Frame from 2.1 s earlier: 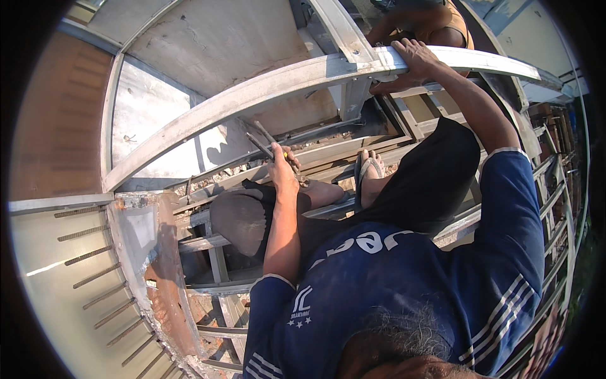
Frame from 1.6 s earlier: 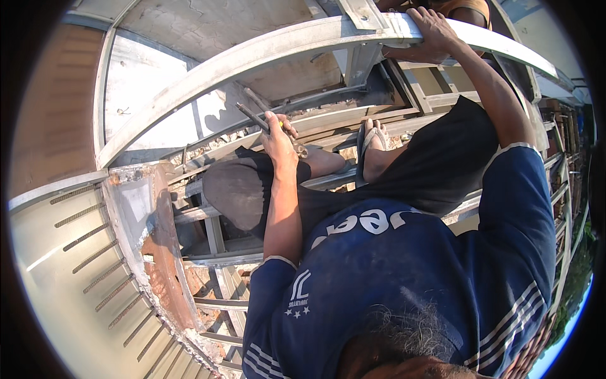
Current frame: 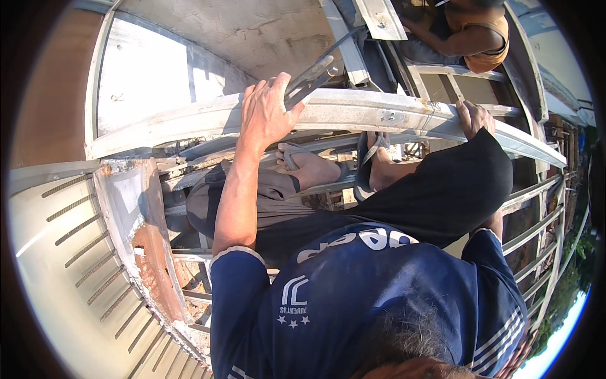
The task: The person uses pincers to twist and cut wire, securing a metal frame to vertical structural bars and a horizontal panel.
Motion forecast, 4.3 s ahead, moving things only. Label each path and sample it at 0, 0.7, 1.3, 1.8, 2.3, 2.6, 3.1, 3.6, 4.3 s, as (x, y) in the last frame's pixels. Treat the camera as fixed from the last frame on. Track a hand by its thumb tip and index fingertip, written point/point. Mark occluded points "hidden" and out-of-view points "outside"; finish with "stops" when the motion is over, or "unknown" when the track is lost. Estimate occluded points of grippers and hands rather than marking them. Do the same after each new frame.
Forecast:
long-handled steel pincers: (298, 87) (300, 82) (305, 81) (303, 62) (161, 146) (161, 213) (197, 242) (190, 191) (142, 80)
long light-gray metal beam: (327, 109) (333, 124) (272, 98) (252, 82) (262, 57) (258, 66) (200, 85) stops
left hand: (301, 102)/(287, 83) (305, 94)/(283, 82) (315, 94)/(292, 80) (314, 71)/(291, 65) (180, 126)/(187, 131) (190, 216)/(175, 215) (211, 252)/(183, 246) (195, 210)/(156, 181) (232, 240)/(229, 264)
right hand: (458, 101)/(462, 106) (454, 87)/(460, 101) (459, 82)/(462, 81) (453, 67)/(461, 75) (439, 35)/(446, 44) (428, 110)/(400, 43) (376, 150)/(357, 104) (215, 172)/(190, 156) (154, 90)/(166, 82)

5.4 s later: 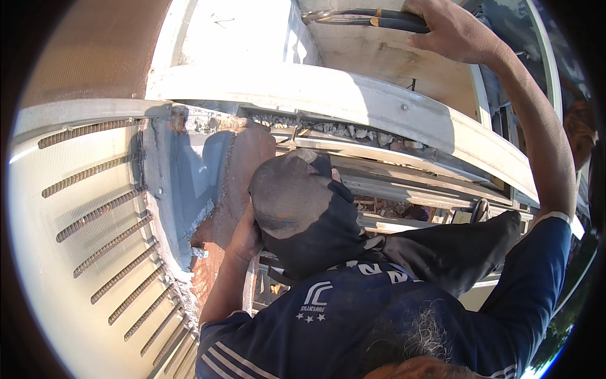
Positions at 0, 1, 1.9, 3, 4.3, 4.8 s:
long-handled steel pincers: (374, 18) (446, 44) (314, 41) (182, 64) (122, 73) (124, 76)
left hand: (252, 190)/(277, 188) (322, 109)/(332, 66) (352, 106)/(352, 57) (215, 69)/(202, 64) unknown
right hand: (419, 39)/(421, 27) (475, 91)/(484, 75) (366, 81)/(370, 50) (132, 37)/(144, 41) (122, 77)/(99, 89) (123, 87)/(105, 98)

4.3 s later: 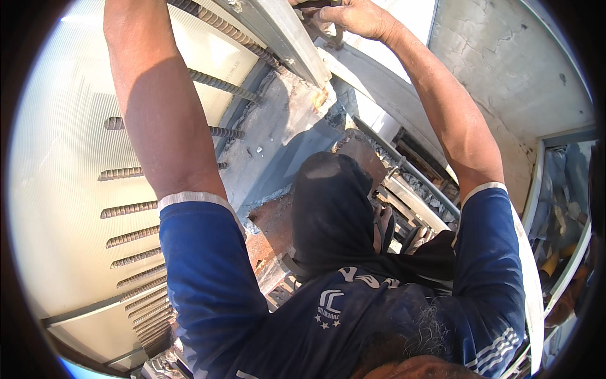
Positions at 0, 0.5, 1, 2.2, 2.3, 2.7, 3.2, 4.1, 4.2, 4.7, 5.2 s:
long-handled steel pincers: (324, 14) (327, 20) (332, 20) (329, 19) (327, 18) (326, 28) (334, 34) (326, 31) (328, 32) (313, 22) (348, 10)
right hand: (322, 18)/(284, 5) (316, 28)/(284, 19) (330, 27)/(297, 16) (329, 6)/(317, 6) (330, 4)/(324, 7) (318, 8)/(314, 12) outside outside outside (279, 5)/outside outside

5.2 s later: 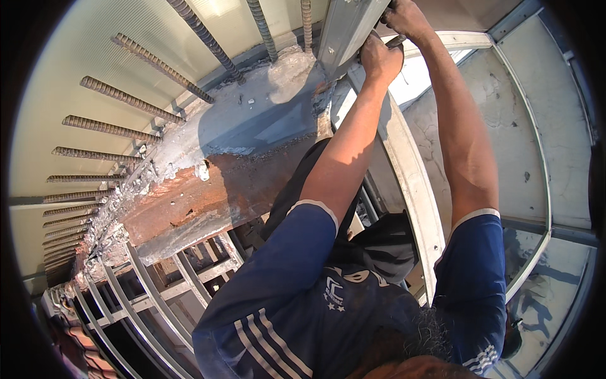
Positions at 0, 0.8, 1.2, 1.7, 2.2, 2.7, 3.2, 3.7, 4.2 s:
long-handled steel pincers: (393, 38) (405, 38) (406, 40) (404, 39) (408, 46) (406, 36) (411, 41) (401, 46) (405, 40)
left hand: (396, 43)/(375, 27) (407, 34)/(392, 24) (410, 41)/(393, 28) (408, 33)/(390, 18) (424, 43)/(398, 21) (417, 38)/(406, 28) (408, 39)/(401, 30) (404, 43)/(396, 26) (399, 27)/(393, 22)
right hand: (379, 6)/outside (413, 2)/(401, 0) (421, 7)/(409, 10) (422, 5)/(417, 5) (404, 12)/(404, 11) (405, 11)/(402, 6) (410, 25)/(401, 12) (403, 37)/(391, 10) (408, 22)/(400, 12)

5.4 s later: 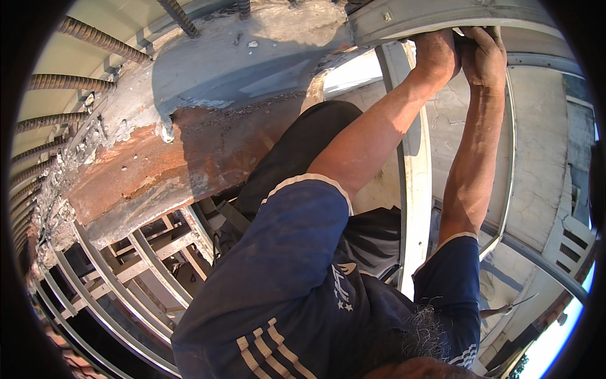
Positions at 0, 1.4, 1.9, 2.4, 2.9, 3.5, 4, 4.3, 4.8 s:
long-handled steel pincers: (458, 40) (459, 45) (455, 44) (443, 31) (451, 24) (444, 74) (425, 79) (424, 62) (444, 57)
left hand: (461, 30)/(458, 20) (453, 51)/(454, 27) (456, 49)/(447, 21) (444, 39)/(425, 12) (455, 40)/(444, 26) (427, 57)/(445, 70) (429, 77)/(436, 71) (427, 58)/(441, 54) (414, 23)/(443, 23)
right hand: (469, 28)/(471, 7) (518, 42)/(481, 8) (491, 40)/(471, 12) (461, 20)/(477, 20) (453, 12)/(475, 16) (471, 100)/(490, 85) (449, 94)/(447, 95) (460, 70)/(462, 68) (472, 20)/(474, 14)

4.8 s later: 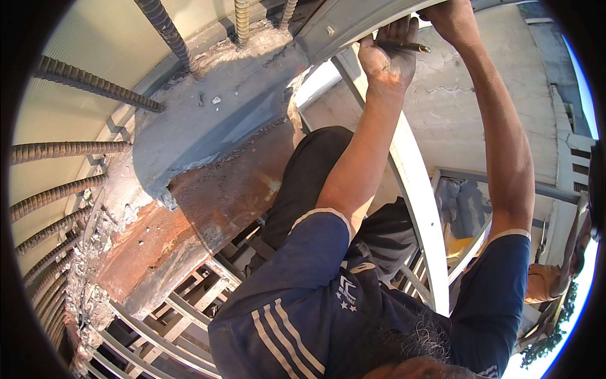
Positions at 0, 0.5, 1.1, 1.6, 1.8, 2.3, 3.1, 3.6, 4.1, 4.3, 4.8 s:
long-handled steel pincers: (398, 44) (398, 37) (398, 40) (398, 29) (397, 43) (396, 42) (387, 35) (384, 36) (398, 47) (397, 34) (393, 33)
left hand: (359, 20)/(386, 9) (373, 12)/(387, 7) (376, 21)/(383, 21) (367, 19)/(376, 14) (377, 18)/(396, 32) (371, 17)/(388, 27) (370, 12)/(374, 23) (353, 16)/(371, 11) (375, 18)/(387, 11) (374, 16)/(385, 14) (371, 12)/(380, 16)
right hand: outside (421, 50)/(399, 11) (434, 36)/outside (422, 24)/(414, 4) (416, 43)/outside (418, 50)/outside (412, 39)/outside outside (427, 64)/(430, 18) (423, 34)/(420, 2) (416, 33)/(414, 16)

